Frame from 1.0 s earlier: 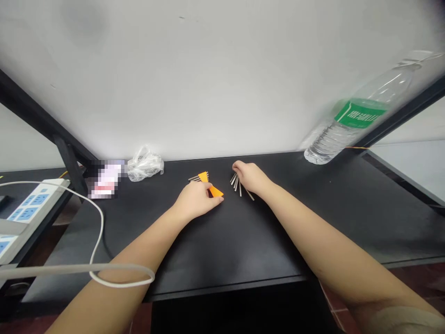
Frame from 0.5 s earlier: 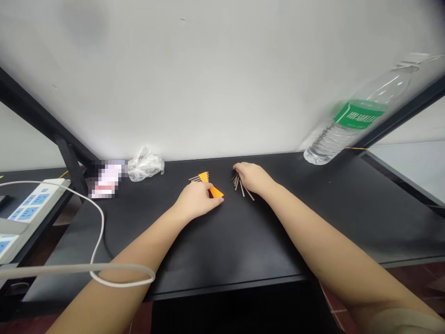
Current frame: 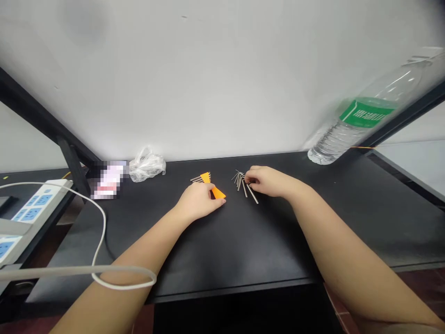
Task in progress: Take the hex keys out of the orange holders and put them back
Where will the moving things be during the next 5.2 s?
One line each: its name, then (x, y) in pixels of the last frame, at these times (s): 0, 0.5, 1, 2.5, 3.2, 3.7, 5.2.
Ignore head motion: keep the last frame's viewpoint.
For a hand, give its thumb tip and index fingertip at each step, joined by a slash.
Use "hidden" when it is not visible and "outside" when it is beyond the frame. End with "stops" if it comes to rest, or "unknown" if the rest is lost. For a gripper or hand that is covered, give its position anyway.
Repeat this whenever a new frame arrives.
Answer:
right hand: (254, 184)/(249, 186) (247, 182)/(237, 173) (247, 183)/(241, 178) (248, 179)/(246, 180) (246, 180)/(245, 180) (251, 182)/(250, 182) (247, 173)/(242, 175)

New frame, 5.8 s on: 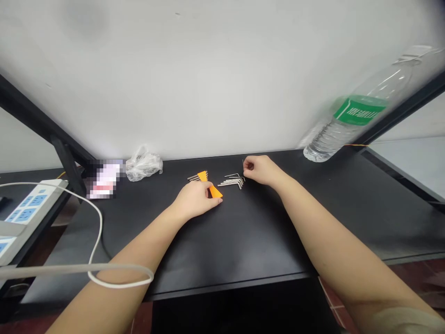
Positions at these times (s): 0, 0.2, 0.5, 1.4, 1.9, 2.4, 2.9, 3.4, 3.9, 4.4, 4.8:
orange hex key holder: (216, 193) (216, 192) (215, 193) (215, 192) (214, 190) (211, 185) (210, 182) (213, 185) (213, 185) (210, 190) (210, 189)
left hand: (222, 200)/(213, 199) (222, 200)/(212, 200) (221, 200)/(210, 200) (221, 201)/(210, 200) (218, 197)/(208, 197) (215, 192)/(210, 189) (215, 190)/(212, 183) (218, 194)/(212, 191) (215, 193)/(211, 190) (211, 197)/(211, 191) (212, 197)/(204, 194)
right hand: (248, 173)/(247, 172) (248, 171)/(243, 166) (248, 169)/(243, 168) (240, 181)/(238, 180) (236, 186)/(232, 185) (239, 188)/(238, 189) (236, 182)/(231, 186) (234, 184)/(227, 188) (220, 191)/(219, 193) (236, 182)/(231, 183) (238, 189)/(239, 191)

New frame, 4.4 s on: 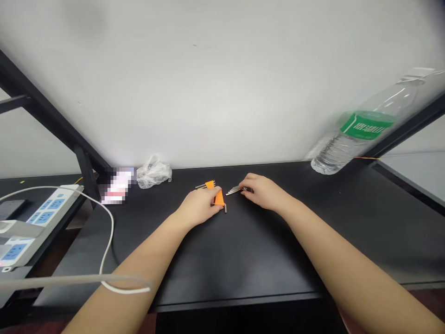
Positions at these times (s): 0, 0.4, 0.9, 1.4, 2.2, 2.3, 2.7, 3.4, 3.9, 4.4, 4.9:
right hand: (245, 192)/(240, 192) (247, 199)/(248, 201) (240, 195)/(238, 200) (234, 205)/(229, 204) (247, 197)/(248, 199) (246, 198)/(247, 199) (244, 196)/(244, 199) (238, 198)/(231, 203) (246, 187)/(240, 187) (244, 188)/(237, 188) (249, 197)/(249, 200)

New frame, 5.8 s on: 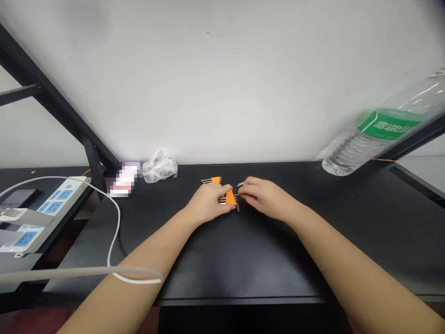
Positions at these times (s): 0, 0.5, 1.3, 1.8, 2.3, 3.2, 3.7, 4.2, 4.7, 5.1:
bunch of silver hex keys: (241, 184) (241, 184) (240, 191) (239, 192) (236, 194) (227, 199) stops
left hand: (233, 206)/(230, 199) (235, 206)/(229, 200) (230, 205)/(223, 200) (229, 207)/(227, 199) (231, 204)/(231, 194) (236, 208)/(239, 194) (235, 207)/(238, 190) (230, 208)/(232, 198) (233, 210)/(233, 201) (233, 210)/(231, 203)
right hand: (246, 196)/(240, 200) (252, 186)/(245, 181) (252, 190)/(247, 192) (251, 192)/(252, 198) (251, 194)/(248, 198) (241, 194)/(234, 197) (242, 191)/(243, 196) (252, 203)/(252, 206) (248, 197)/(246, 202) (246, 197)/(243, 202)

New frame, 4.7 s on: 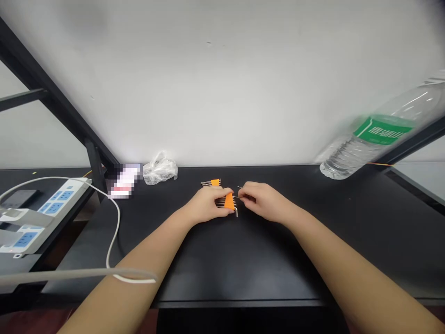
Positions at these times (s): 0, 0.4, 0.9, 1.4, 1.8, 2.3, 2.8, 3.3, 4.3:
right hand: (246, 199)/(244, 204) (244, 199)/(242, 205) (244, 202)/(239, 206) (246, 200)/(243, 205) (239, 203)/(233, 206) (251, 194)/(249, 194) (252, 201)/(250, 202) (247, 197)/(237, 198) (243, 200)/(234, 203)

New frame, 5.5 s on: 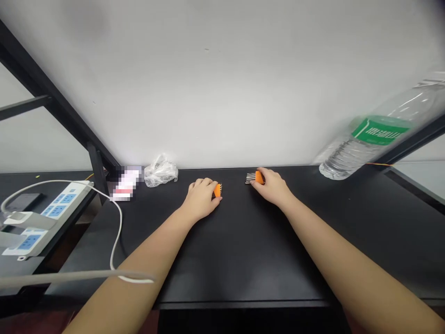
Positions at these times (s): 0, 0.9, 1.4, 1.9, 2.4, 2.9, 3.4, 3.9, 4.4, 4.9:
orange hex key holder: (259, 177) (250, 181) stops
orange hex key holder: (218, 190) (231, 195) (231, 196) (231, 197) (228, 198) (225, 198) (223, 201) (219, 195) stops
bunch of silver hex keys: (252, 177) (243, 181) stops
bunch of silver hex keys: hidden (223, 197) (226, 198) (237, 196) (235, 198) (236, 195) (236, 197) (240, 195) (237, 200) (237, 202)
left hand: (221, 198)/(220, 188) (235, 206)/(233, 187) (234, 205)/(235, 194) (233, 206)/(234, 196) (231, 207)/(233, 194) (229, 207)/(230, 194) (226, 210)/(227, 198) (222, 204)/(222, 191) stops
right hand: (253, 181)/(257, 171) (238, 196)/(229, 182) (231, 197)/(227, 187) (239, 194)/(230, 188) (237, 193)/(228, 188) (240, 198)/(232, 187) (240, 199)/(234, 191) (247, 194)/(242, 189) (242, 201)/(237, 191) (246, 199)/(241, 197)

